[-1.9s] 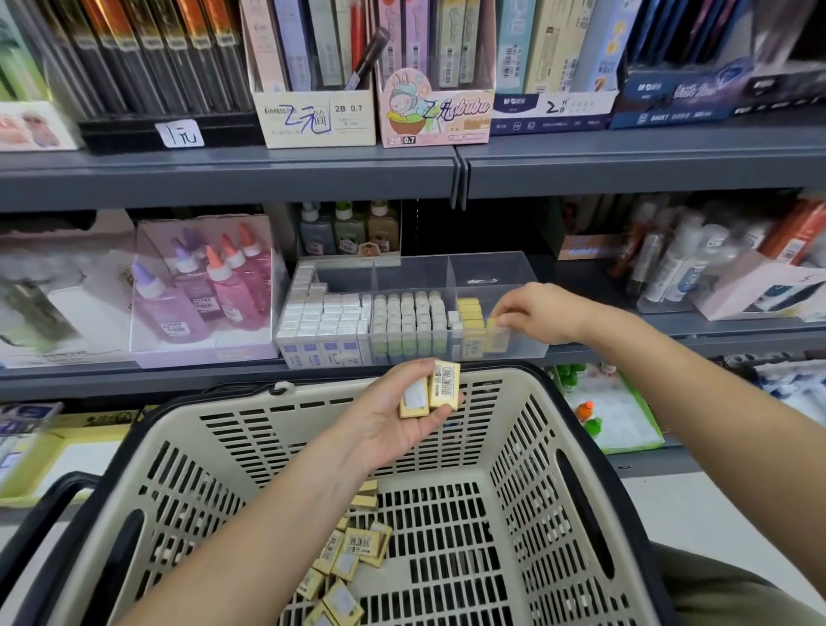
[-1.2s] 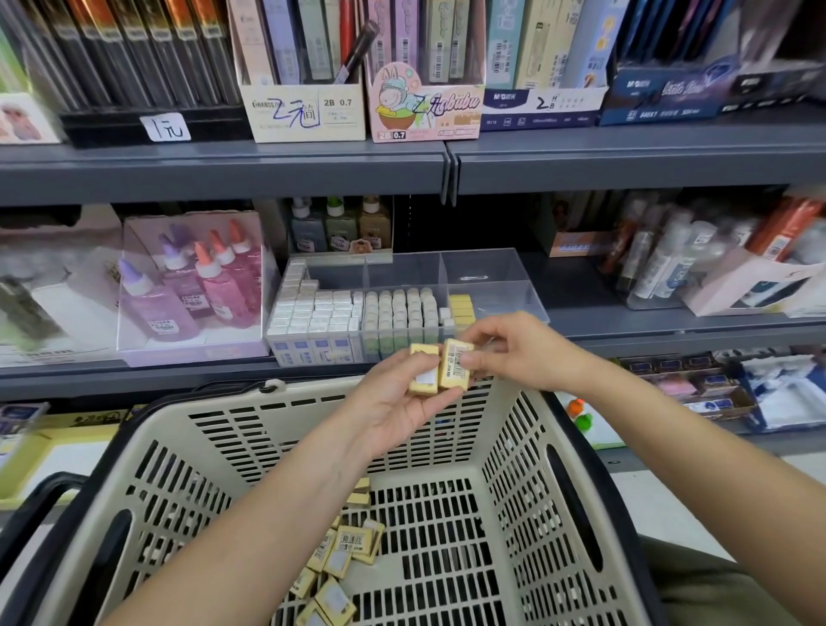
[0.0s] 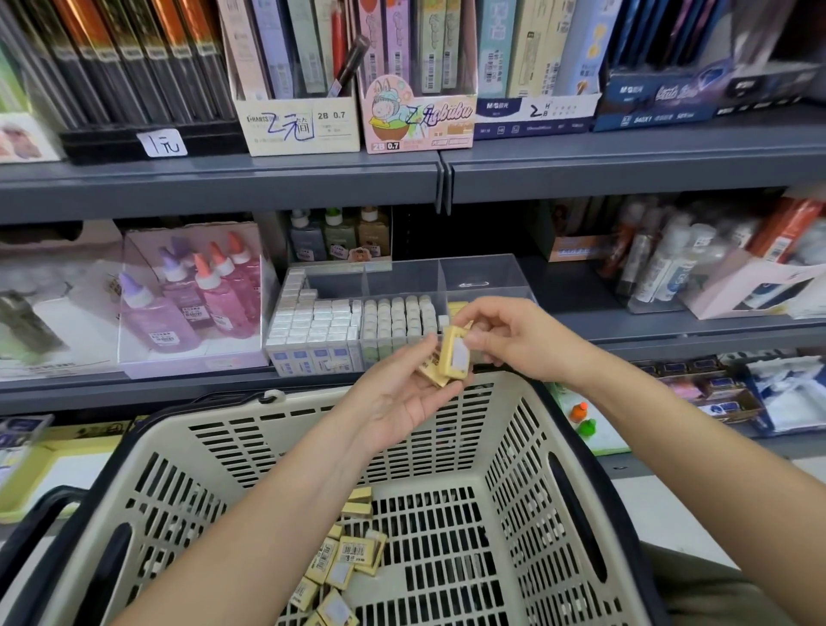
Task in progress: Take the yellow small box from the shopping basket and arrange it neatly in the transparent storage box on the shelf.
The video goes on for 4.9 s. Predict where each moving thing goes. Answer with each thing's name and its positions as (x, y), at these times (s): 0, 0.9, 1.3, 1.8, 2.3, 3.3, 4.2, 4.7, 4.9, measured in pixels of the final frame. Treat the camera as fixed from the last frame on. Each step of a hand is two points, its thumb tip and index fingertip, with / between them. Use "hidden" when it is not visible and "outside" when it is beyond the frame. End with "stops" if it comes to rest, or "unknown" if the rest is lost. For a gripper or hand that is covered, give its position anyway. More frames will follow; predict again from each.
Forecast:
small yellow box: (454, 352) (484, 325) stops
small yellow box: (435, 369) (419, 362) (433, 349) (461, 345) (486, 289) (480, 307) stops
left hand: (446, 343)/(460, 351) (426, 372)/(424, 352) (437, 364)/(445, 346) (446, 352)/(447, 335) (406, 356)/(406, 337) (397, 347)/(403, 330) (345, 508)/(345, 501) (325, 517)/(320, 533) (333, 504)/(348, 525)
right hand: (464, 336)/(450, 332) (482, 310)/(475, 312) (446, 296)/(456, 323) (472, 332)/(468, 328) (497, 277)/(492, 270) (488, 300)/(485, 304) (376, 529)/(373, 511) (350, 569)/(357, 525) (328, 559)/(338, 519)

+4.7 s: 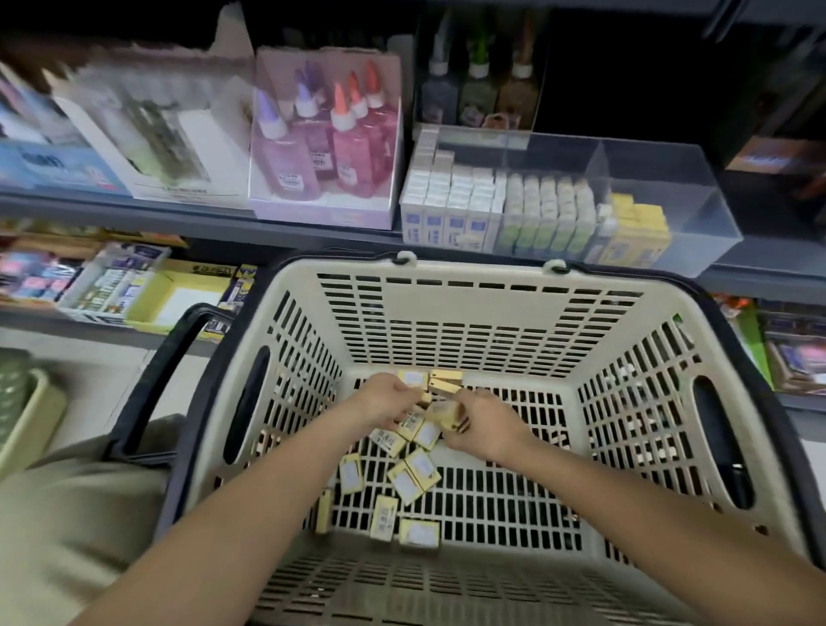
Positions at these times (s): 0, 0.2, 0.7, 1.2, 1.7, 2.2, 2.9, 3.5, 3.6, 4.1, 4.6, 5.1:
small yellow box: (447, 376) (447, 376) (447, 376) (447, 376) (445, 375) (439, 381) (493, 378) (649, 227) (697, 172) (642, 204) (662, 196) (662, 196)
small yellow box: (444, 413) (441, 407) (444, 422) (433, 422) (392, 410) (400, 400) (472, 382) (548, 327) (555, 314) (556, 310) (575, 292) (633, 266)
small yellow box: hidden hidden (423, 404) (410, 419) (376, 410) (387, 394) (465, 375) (535, 312) (545, 302) (546, 297) (557, 293) (593, 296)
small yellow box: hidden hidden hidden hidden hidden hidden (454, 388) (520, 327) (530, 315) (529, 312) (545, 297) (571, 299)
left hand: (423, 387)/(416, 400) (434, 377)/(442, 399) (427, 395)/(429, 406) (443, 410)/(441, 411) (405, 401)/(404, 391) (403, 363)/(413, 384) (502, 348)/(509, 361) (578, 307)/(573, 299) (583, 295)/(581, 291) (578, 291)/(584, 285) (595, 283)/(612, 281) (635, 269)/(633, 278)
right hand: (440, 435)/(446, 401) (425, 422)/(433, 392) (433, 446)/(429, 406) (421, 440)/(425, 401) (448, 388)/(452, 364) (439, 392)/(445, 382) (493, 364)/(495, 352) (670, 220)/(674, 207) (708, 171)/(707, 157) (662, 192)/(652, 196) (591, 262)/(587, 263) (653, 246)/(635, 233)

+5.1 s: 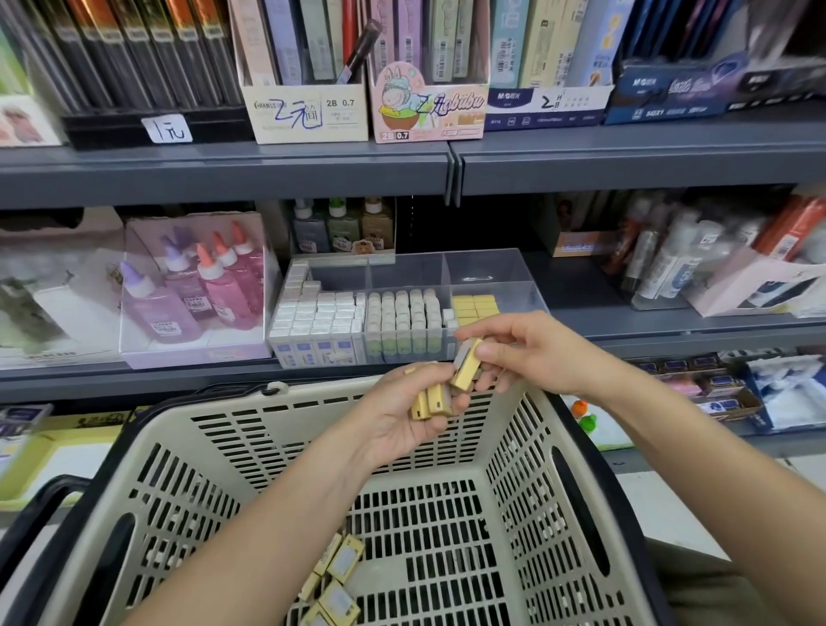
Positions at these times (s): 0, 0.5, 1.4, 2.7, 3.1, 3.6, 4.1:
small yellow box: (466, 364) (520, 291) (515, 336) stops
small yellow box: (438, 398) (443, 392) (453, 378) (511, 321) stops
small yellow box: (419, 404) (426, 399) (426, 398) (445, 386) (471, 370) (504, 316) (508, 312)
left hand: (461, 370)/(469, 375) (459, 373)/(475, 373) (461, 378)/(464, 373) (455, 401)/(465, 378) (470, 368)/(482, 365) (485, 353)/(479, 329) (434, 413)/(436, 400)
right hand: (470, 349)/(453, 341) (529, 283)/(523, 282) (517, 309)/(498, 307) (512, 298)/(499, 302) (481, 365)/(459, 355) (521, 298)/(513, 290) (516, 302)/(495, 304)

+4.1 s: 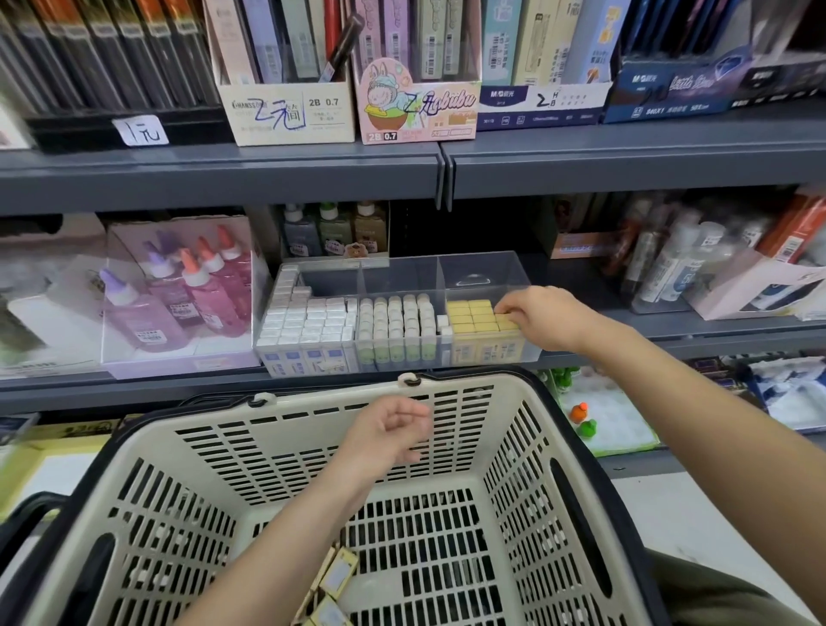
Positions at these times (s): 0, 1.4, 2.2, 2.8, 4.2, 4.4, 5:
small yellow box: hidden (335, 621) (335, 621) (335, 621) (310, 555) (367, 570) (369, 486)
small yellow box: hidden (312, 578) (312, 578) (312, 579) (289, 568) (303, 554) (333, 485)
small yellow box: hidden (312, 513) (309, 512) (272, 556) (271, 574) (287, 566) (322, 497)
small yellow box: hidden (346, 529) (268, 544) hidden hidden hidden (308, 501)
small yellow box: hidden (290, 524) (246, 521) (254, 530) (280, 537) (287, 525) (307, 468)
left hand: (429, 424)/(431, 410) (294, 539)/(285, 537) (283, 512)/(282, 514) (292, 535)/(288, 533) (312, 543)/(321, 548) (316, 547)/(316, 538) (339, 483)/(348, 471)
right hand: (514, 306)/(492, 309) (348, 552)/(357, 531) (303, 528)/(320, 498) (311, 570)/(304, 540) (288, 589)/(305, 532) (326, 571)/(342, 523) (371, 499)/(369, 494)

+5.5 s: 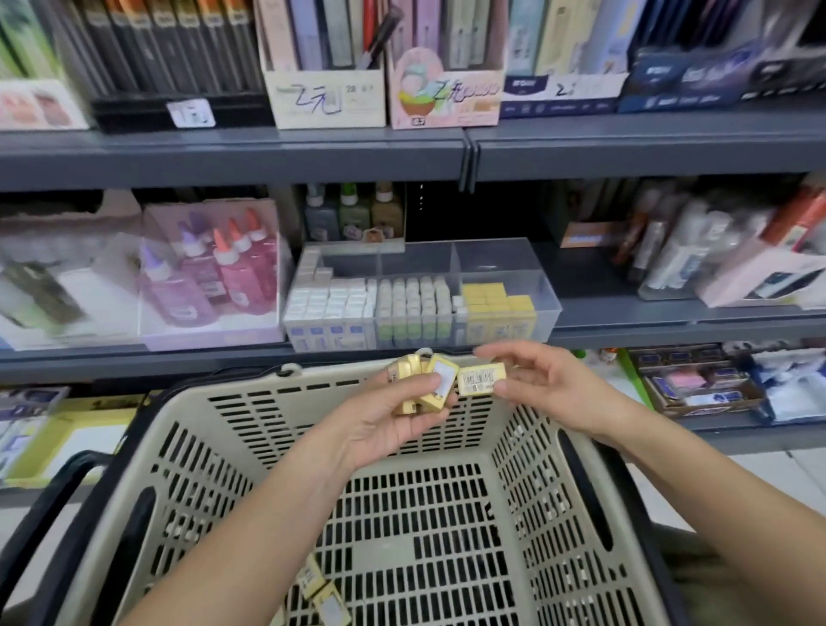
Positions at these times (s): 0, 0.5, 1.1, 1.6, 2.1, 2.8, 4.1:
small yellow box: (481, 379) (534, 270) (510, 291) stops
small yellow box: (440, 379) (465, 358) (450, 366) (459, 344) (509, 332) (525, 266) (527, 279)
small yellow box: (423, 372) (436, 352) (423, 357) (427, 365) (475, 350) (454, 346) (471, 341)
small yellow box: (412, 370) (432, 350) (416, 358) (420, 365) (465, 348) (443, 342) (459, 339)
small yellow box: (400, 374) (422, 350) (406, 359) (423, 331) (451, 337) (426, 334) (444, 353)
left hand: (445, 391)/(445, 371) (470, 368)/(460, 350) (455, 376)/(447, 356) (456, 343)/(462, 335) (497, 348)/(490, 328) (472, 345)/(462, 326) (474, 337)/(482, 322)
right hand: (492, 388)/(477, 357) (550, 263)/(536, 250) (516, 285)/(501, 285) (504, 279)/(503, 290) (509, 315)/(500, 313) (534, 264)/(526, 256) (527, 281)/(523, 275)

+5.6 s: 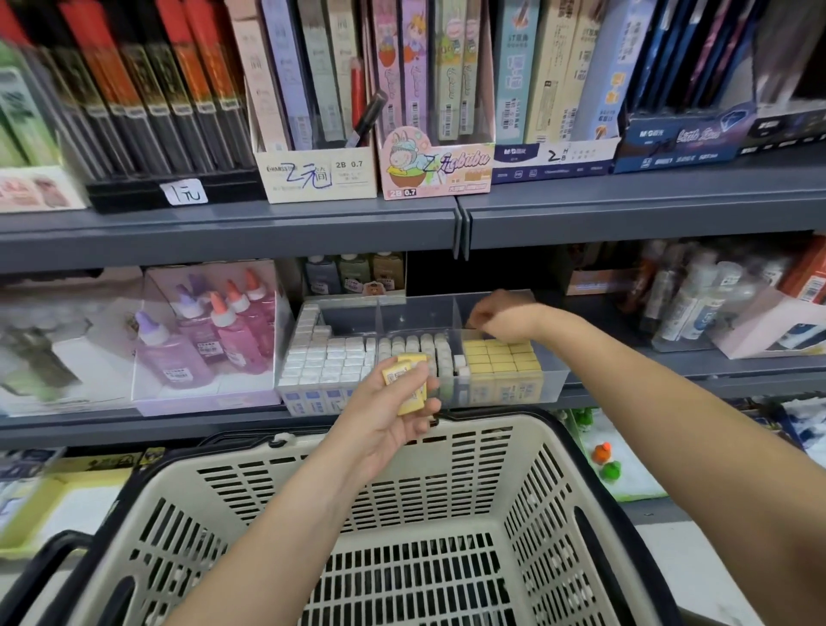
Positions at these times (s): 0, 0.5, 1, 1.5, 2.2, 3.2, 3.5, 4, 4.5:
small yellow box: (417, 377) (447, 359) (461, 344) (473, 314) hidden hidden hidden hidden hidden
small yellow box: (403, 385) (425, 372) (415, 359) (407, 353) (463, 308) hidden hidden hidden hidden
small yellow box: hidden hidden hidden hidden hidden outside outside outside (270, 613)
small yellow box: hidden hidden hidden hidden hidden outside outside outside (319, 624)
left hand: (431, 366)/(427, 360) (455, 358)/(457, 354) (449, 356)/(445, 340) (417, 350)/(413, 345) (416, 351)/(412, 327) (275, 570)/(283, 536) (205, 608)/(213, 580) (214, 618)/(225, 591) (214, 616)/(223, 593)
right hand: (481, 320)/(474, 329) (445, 343)/(441, 347) (472, 340)/(461, 331) (479, 312)/(465, 312) (482, 299)/(475, 293) (363, 474)/(360, 482) outside outside outside

